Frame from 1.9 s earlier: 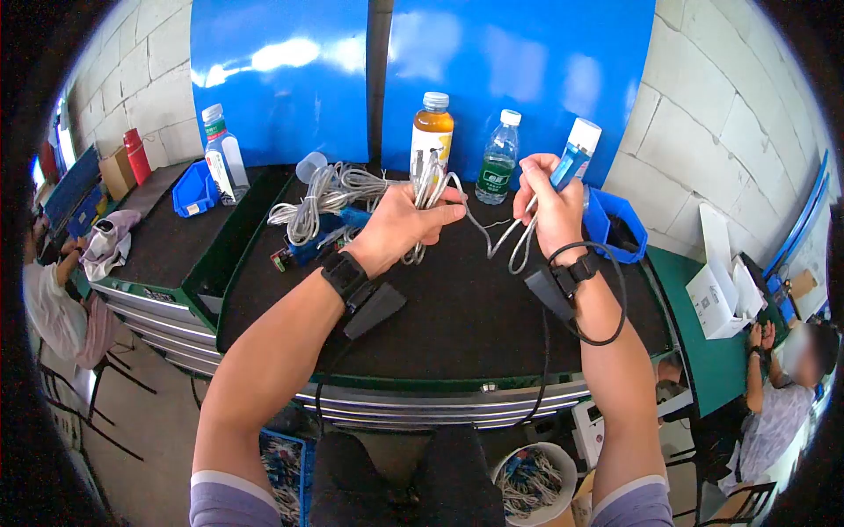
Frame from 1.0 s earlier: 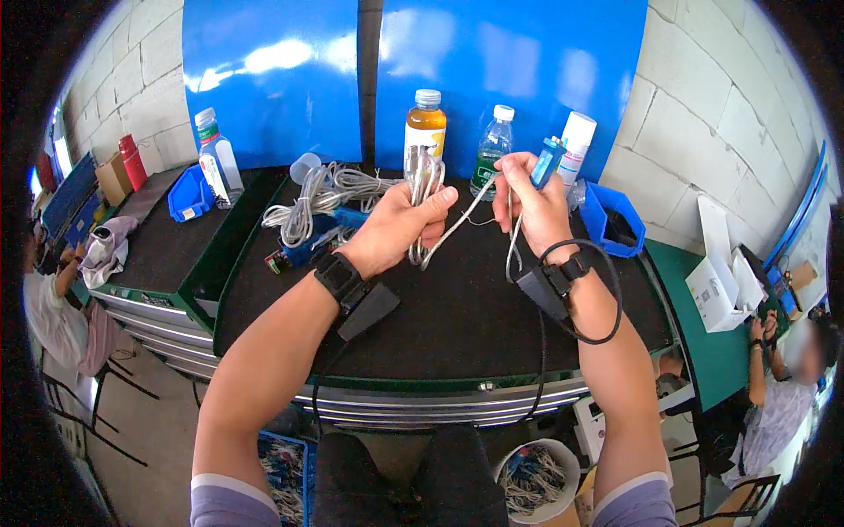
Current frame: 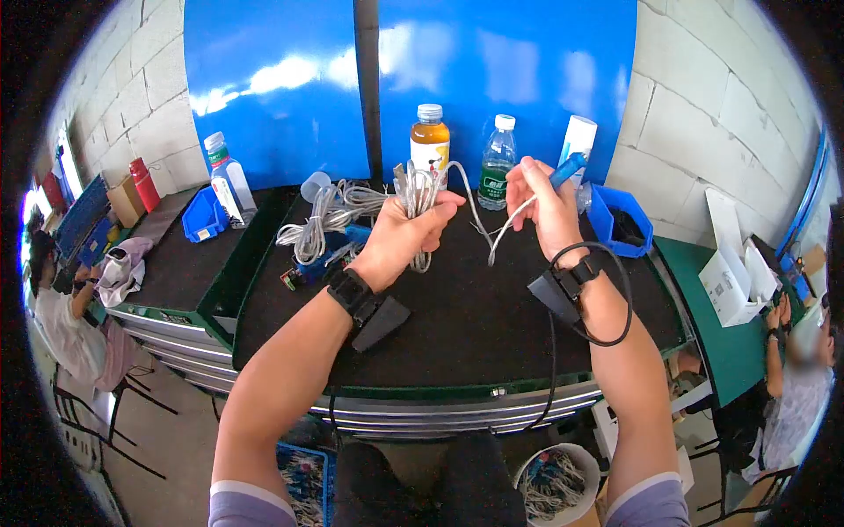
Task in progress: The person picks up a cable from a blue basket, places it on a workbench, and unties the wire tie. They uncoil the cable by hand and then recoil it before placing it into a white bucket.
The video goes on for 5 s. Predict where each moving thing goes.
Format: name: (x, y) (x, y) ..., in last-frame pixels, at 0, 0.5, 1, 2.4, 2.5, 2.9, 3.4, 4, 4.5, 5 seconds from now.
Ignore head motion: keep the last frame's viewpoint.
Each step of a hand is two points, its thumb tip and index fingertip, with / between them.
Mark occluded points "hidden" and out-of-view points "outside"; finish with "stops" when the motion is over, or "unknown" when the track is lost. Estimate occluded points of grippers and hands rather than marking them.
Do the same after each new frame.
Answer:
grey cable with blue connector: (421, 211) (423, 211) (444, 229) (435, 231) (436, 231) (434, 229) (464, 231) (485, 230) (483, 242) (434, 196)
left hand: (452, 206)/(457, 209) (447, 198)/(449, 192) (476, 233)/(471, 223) (458, 244)/(471, 235) (458, 245)/(472, 236) (460, 242)/(469, 233) (477, 248)/(477, 239) (481, 231)/(487, 259) (482, 231)/(496, 262) (446, 193)/(453, 207)
right hand: (525, 159)/(511, 182) (517, 165)/(504, 189) (487, 189)/(501, 207) (455, 258)/(459, 231) (455, 258)/(459, 231) (454, 251)/(462, 221) (446, 249)/(448, 211) (491, 189)/(494, 187) (478, 193)/(490, 206) (511, 169)/(503, 185)

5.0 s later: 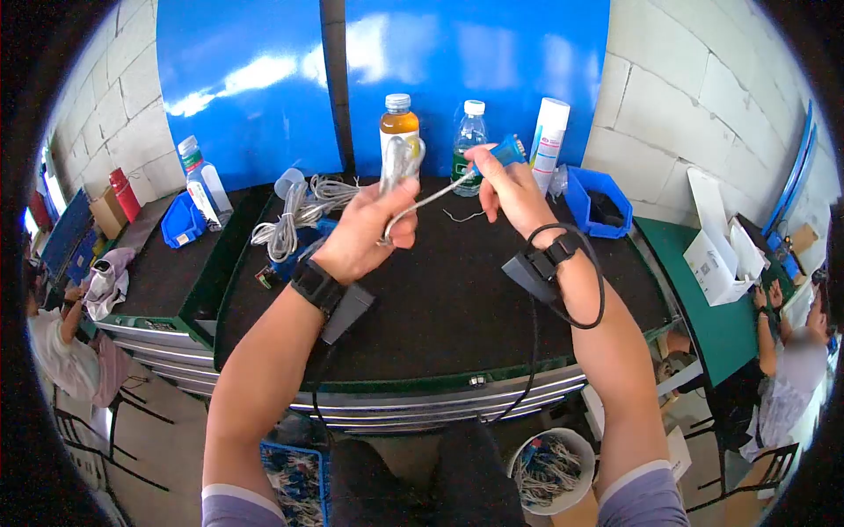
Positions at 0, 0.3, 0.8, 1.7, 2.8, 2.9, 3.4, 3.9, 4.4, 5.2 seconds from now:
grey cable with blue connector: (400, 184) (429, 220) (436, 235) (404, 207) (415, 210) (414, 209) (406, 199) (420, 217) (419, 216) (421, 209)
white twist tie: (462, 217) (462, 217) (461, 217) (461, 217) (449, 195) (446, 194) (422, 193) stops
left hand: (411, 182)/(420, 195) (446, 227)/(450, 232) (442, 214)/(455, 249) (416, 194)/(420, 206) (411, 191)/(429, 211) (408, 187)/(425, 209) (394, 178)/(416, 199) (426, 198)/(437, 215) (426, 198)/(437, 211) (421, 192)/(435, 201)
right hand: (476, 153)/(471, 170) (452, 175)/(471, 207) (451, 178)/(454, 195) (483, 211)/(481, 206) (440, 188)/(442, 191) (438, 188)/(440, 190) (432, 191)/(437, 189) (434, 199)/(428, 190) (437, 196)/(431, 193) (431, 201)/(437, 214)

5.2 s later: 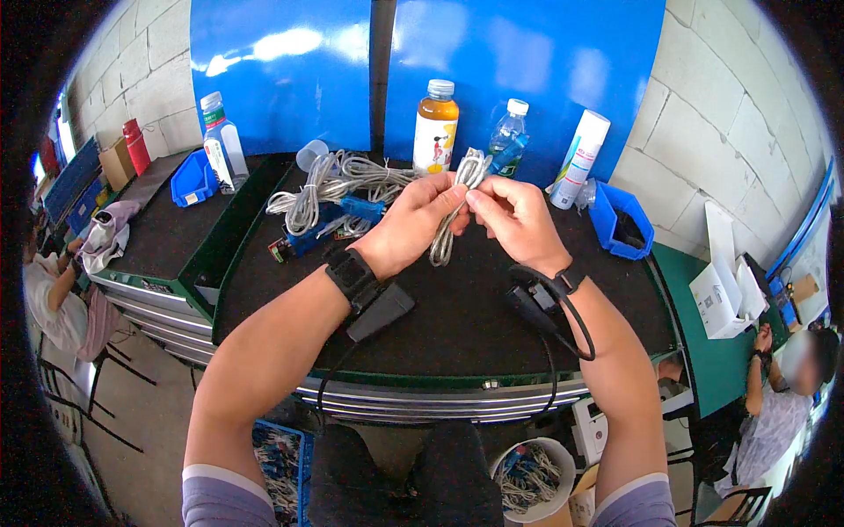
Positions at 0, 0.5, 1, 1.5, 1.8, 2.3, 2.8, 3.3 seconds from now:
grey cable with blue connector: (459, 202) (463, 203) (466, 193) (470, 191) (469, 194) (472, 212) (472, 213) (472, 196)
white twist tie: (466, 191) (469, 196) (469, 192) (470, 191) (469, 195) (474, 207) (471, 204) (472, 198)
left hand: (463, 184)/(474, 196) (467, 192)/(479, 200) (468, 198)/(477, 173) (470, 200)/(480, 185) (471, 202)/(481, 189) (453, 209)/(489, 159) (463, 225)/(478, 162) (464, 186)/(478, 196)
right hand: (472, 195)/(474, 209) (475, 197)/(481, 221) (480, 191)/(485, 211) (481, 191)/(487, 217) (478, 196)/(482, 216) (485, 200)/(507, 215) (480, 196)/(485, 213) (479, 201)/(484, 218)

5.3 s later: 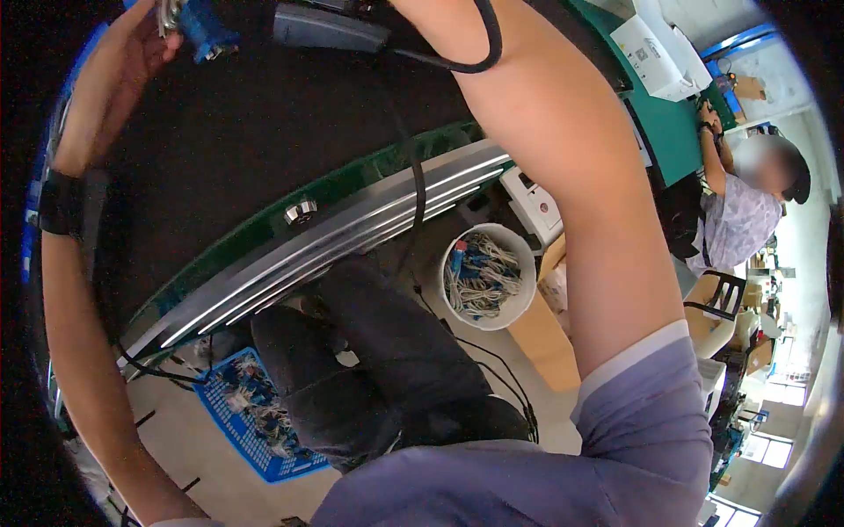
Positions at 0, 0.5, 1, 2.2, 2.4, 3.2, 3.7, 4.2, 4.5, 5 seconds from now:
grey cable with blue connector: hidden hidden (512, 68) (476, 274) (475, 270) (470, 265) (471, 274) hidden hidden hidden

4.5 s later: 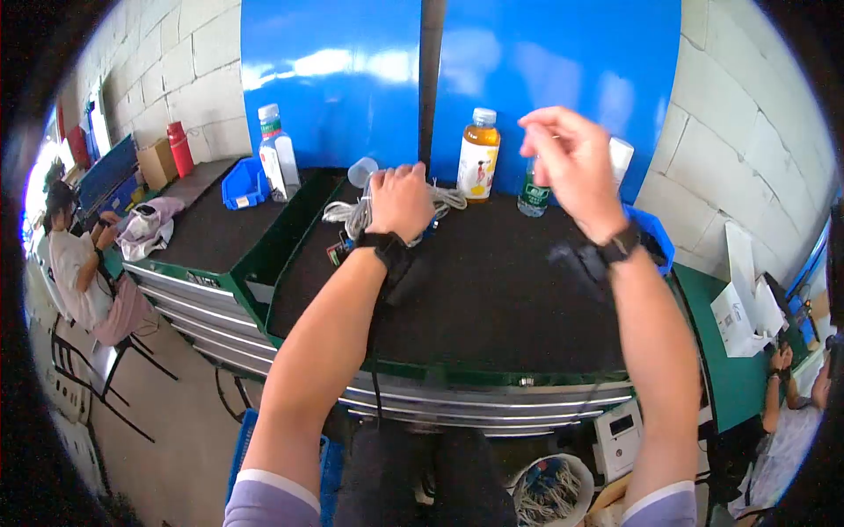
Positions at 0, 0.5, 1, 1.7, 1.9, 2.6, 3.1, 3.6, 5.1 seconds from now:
grey cable with blue connector: (444, 199) (459, 199) (482, 191) (505, 179) (522, 180) (493, 198) (491, 229) (485, 244) (479, 247)
grey cable bundle with blue connector: (359, 215) (359, 215) (359, 215) (359, 215) (359, 215) (359, 215) (355, 205) (357, 220) (308, 224)
grey USB cable with blue connector: hidden hidden hidden hidden hidden hidden (432, 204) (426, 211) (415, 235)
left hand: (420, 189)/(420, 171) (448, 184)/(455, 180) (467, 210)/(460, 155) (382, 231)/(389, 189) (400, 240)/(405, 194) (477, 173)/(465, 172) (410, 246)/(414, 190) (390, 251)/(406, 208) (406, 189)/(391, 184)
right hand: (535, 130)/(525, 132) (482, 215)/(481, 187) (493, 199)/(498, 193) (508, 172)/(504, 182) (528, 171)/(520, 185) (492, 191)/(493, 193) (492, 231)/(490, 219) (483, 239)/(489, 227) (475, 248)/(480, 238)

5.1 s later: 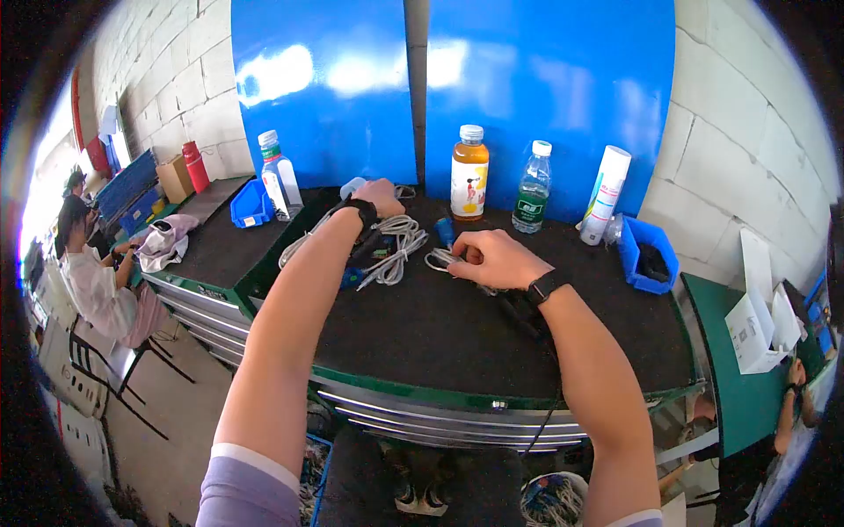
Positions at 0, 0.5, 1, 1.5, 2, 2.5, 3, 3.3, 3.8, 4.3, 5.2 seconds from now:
grey cable with blue connector: (459, 267) (457, 266) (438, 262) (438, 262) (438, 262) (438, 262) (438, 262) (438, 262) (450, 264) (473, 271) (476, 271)
left hand: (397, 209)/(385, 204) (405, 198)/(399, 191) (418, 188)/(415, 191) (383, 177)/(387, 187) (369, 176)/(373, 183) (370, 175)/(375, 183) (370, 175)/(374, 183) (371, 174)/(374, 181) (452, 225)/(447, 234) (323, 231)/(327, 215) (393, 227)/(378, 209)
right hand: (453, 269)/(462, 258) (452, 267)/(463, 259) (439, 176)/(442, 184) (401, 131)/(415, 121) (397, 121)/(408, 129) (395, 122)/(404, 137) (392, 124)/(403, 138) (400, 131)/(410, 135) (461, 277)/(479, 271) (484, 279)/(497, 274) (484, 282)/(495, 275)

